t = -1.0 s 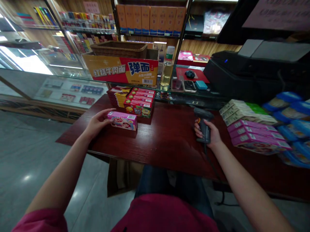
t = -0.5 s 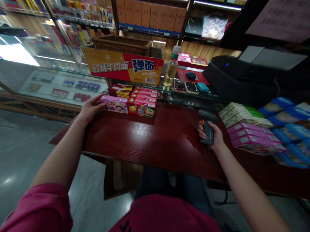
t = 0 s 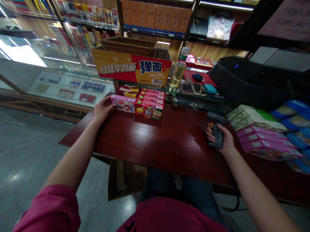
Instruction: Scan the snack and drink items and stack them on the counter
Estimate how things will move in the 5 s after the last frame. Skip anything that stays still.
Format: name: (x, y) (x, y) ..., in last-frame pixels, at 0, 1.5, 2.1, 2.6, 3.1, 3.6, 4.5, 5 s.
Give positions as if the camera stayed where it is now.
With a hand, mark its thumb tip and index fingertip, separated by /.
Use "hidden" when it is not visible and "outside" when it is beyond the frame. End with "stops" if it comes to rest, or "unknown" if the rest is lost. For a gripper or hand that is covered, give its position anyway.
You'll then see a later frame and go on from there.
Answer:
dark gray barcode scanner: (217, 128) (287, 166) (223, 125) (227, 127) (223, 129) (213, 129) (212, 130) (215, 131)
pink snack box: (271, 150) (222, 128) (194, 111) (195, 111) (156, 130) (121, 112) (123, 109) (121, 108)
left hand: (117, 105)/(113, 97) (216, 131)/(221, 119) (187, 113)/(193, 109) (190, 115)/(192, 108) (151, 129)/(147, 119) (115, 113)/(111, 104) (113, 112)/(109, 101) (113, 111)/(104, 98)
right hand: (216, 125)/(211, 126) (287, 162)/(274, 159) (221, 120)/(215, 123) (228, 123)/(220, 124) (222, 125)/(215, 126) (212, 126)/(206, 127) (211, 126)/(207, 127) (214, 125)/(210, 127)

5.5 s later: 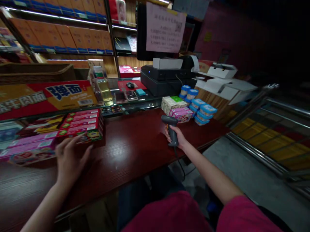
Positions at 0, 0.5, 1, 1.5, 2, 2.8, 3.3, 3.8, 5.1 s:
dark gray barcode scanner: (171, 129) (197, 129) (189, 128) (145, 120) (143, 119) (130, 134) (130, 132) (124, 135) (124, 134)
pink snack box: (183, 116) (182, 116) (166, 124) (125, 116) (125, 116) (110, 155) (104, 145) (8, 185) (19, 167)
left hand: (102, 146)/(96, 134) (177, 122)/(180, 110) (158, 128)/(160, 117) (118, 124)/(119, 117) (118, 124)/(119, 117) (92, 164)/(95, 147) (88, 151)/(90, 137) outside (14, 173)/(13, 165)
right hand: (170, 126)/(167, 128) (196, 126)/(194, 127) (187, 126)/(183, 126) (142, 113)/(140, 116) (141, 115)/(140, 119) (128, 129)/(127, 133) (129, 128)/(128, 131) (122, 131)/(121, 134) (122, 131)/(121, 133)

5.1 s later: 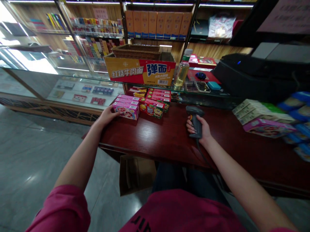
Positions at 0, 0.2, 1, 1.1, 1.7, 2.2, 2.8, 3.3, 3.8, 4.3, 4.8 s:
dark gray barcode scanner: (195, 120) (195, 120) (218, 126) (241, 133) (309, 160) (295, 156) (295, 155) (218, 134) (198, 135) (199, 135) (212, 133)
pink snack box: (268, 128) (268, 128) (268, 128) (268, 128) (270, 128) (244, 126) (239, 125) (159, 131) (125, 119) (125, 118) (125, 115)
left hand: (124, 113)/(122, 109) (126, 114)/(123, 110) (172, 123)/(177, 105) (203, 129)/(215, 114) (257, 132)/(256, 123) (226, 127)/(233, 122) (223, 128)/(225, 120) (150, 132)/(147, 124) (117, 123)/(116, 117) (124, 123)/(118, 113) unknown
right hand: (195, 116)/(191, 118) (195, 116)/(191, 118) (219, 121)/(213, 123) (242, 128)/(233, 129) outside/(301, 152) (295, 148)/(280, 149) (296, 151)/(282, 153) (216, 130)/(210, 133) (196, 131)/(191, 134) (196, 131)/(191, 134) (209, 128)/(204, 131)

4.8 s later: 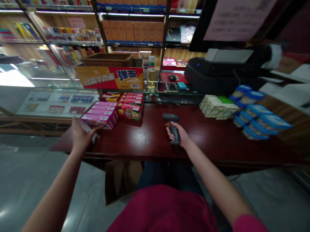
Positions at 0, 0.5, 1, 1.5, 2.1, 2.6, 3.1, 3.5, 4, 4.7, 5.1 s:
dark gray barcode scanner: (172, 127) (220, 128) (231, 129) (210, 120) (191, 115) (189, 117) (185, 120) (191, 117) (193, 117) (191, 117) (176, 121)
small cream drink carton: (212, 110) (212, 110) (213, 109) (181, 110) (167, 108) (161, 106) (163, 107) (164, 108) (164, 108) (127, 122) (127, 120)
right hand: (170, 123)/(167, 126) (219, 122)/(214, 125) (231, 124)/(225, 127) (210, 115)/(204, 118) (190, 111)/(186, 114) (188, 114)/(184, 117) (184, 116)/(181, 121) (190, 113)/(185, 117) (191, 113)/(187, 116) (189, 114)/(186, 116) (175, 117)/(172, 120)

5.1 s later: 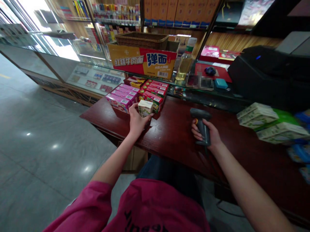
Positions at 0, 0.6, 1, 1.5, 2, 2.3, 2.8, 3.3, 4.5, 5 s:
dark gray barcode scanner: (201, 125) (171, 117) (171, 119) (172, 119) (178, 119) (211, 125) (275, 148) (275, 149) (221, 118) (210, 120)
small cream drink carton: (145, 109) (143, 102) (144, 101) stops
small cream drink carton: (258, 118) (258, 118) (258, 118) (258, 118) (258, 118) (258, 118) (259, 117) (239, 122) (190, 106) (185, 100)
left hand: (150, 115)/(139, 104) (146, 107)/(138, 98) (147, 105)/(138, 96) (146, 107)/(141, 98) (146, 107)/(143, 104) (176, 114)/(173, 112) (249, 125)/(247, 114) (232, 124)/(233, 119) (189, 112)/(190, 104) (186, 102)/(179, 102)
right hand: (201, 120)/(196, 122) (169, 110)/(168, 113) (170, 111)/(168, 113) (170, 112)/(169, 114) (176, 114)/(173, 115) (211, 120)/(204, 121) (274, 142)/(263, 140) (273, 145)/(261, 142) (222, 112)/(214, 116) (210, 116)/(202, 120)

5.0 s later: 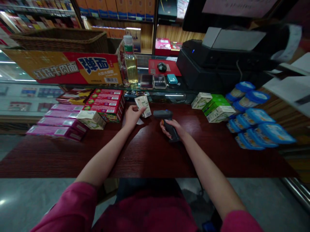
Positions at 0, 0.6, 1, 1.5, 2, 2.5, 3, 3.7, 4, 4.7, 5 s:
dark gray barcode scanner: (167, 124) (166, 121) (167, 120) (167, 120) (168, 122) (170, 122) (169, 122) (210, 133) (212, 130) (209, 133) (187, 132)
small cream drink carton: (143, 106) (144, 116) (143, 113) (136, 120) (114, 130) (109, 124) stops
small cream drink carton: (201, 101) (201, 101) (201, 101) (201, 101) (201, 101) (201, 101) (201, 101) (201, 101) (202, 100) (159, 115) (150, 110)
left hand: (145, 108)/(139, 108) (142, 121)/(144, 112) (141, 121)/(138, 107) (129, 124)/(131, 115) (117, 135)/(111, 121) (114, 128)/(115, 117) (112, 128)/(111, 114) (193, 113)/(191, 103) (199, 107)/(194, 99) (157, 122)/(154, 116) (151, 115)/(147, 106)
right hand: (165, 121)/(162, 124) (165, 117)/(162, 121) (166, 116)/(162, 120) (166, 116)/(162, 120) (166, 118)/(163, 121) (167, 118)/(164, 121) (167, 117)/(164, 120) (211, 125)/(206, 127) (215, 122)/(208, 123) (210, 127)/(203, 127) (186, 126)/(181, 129)

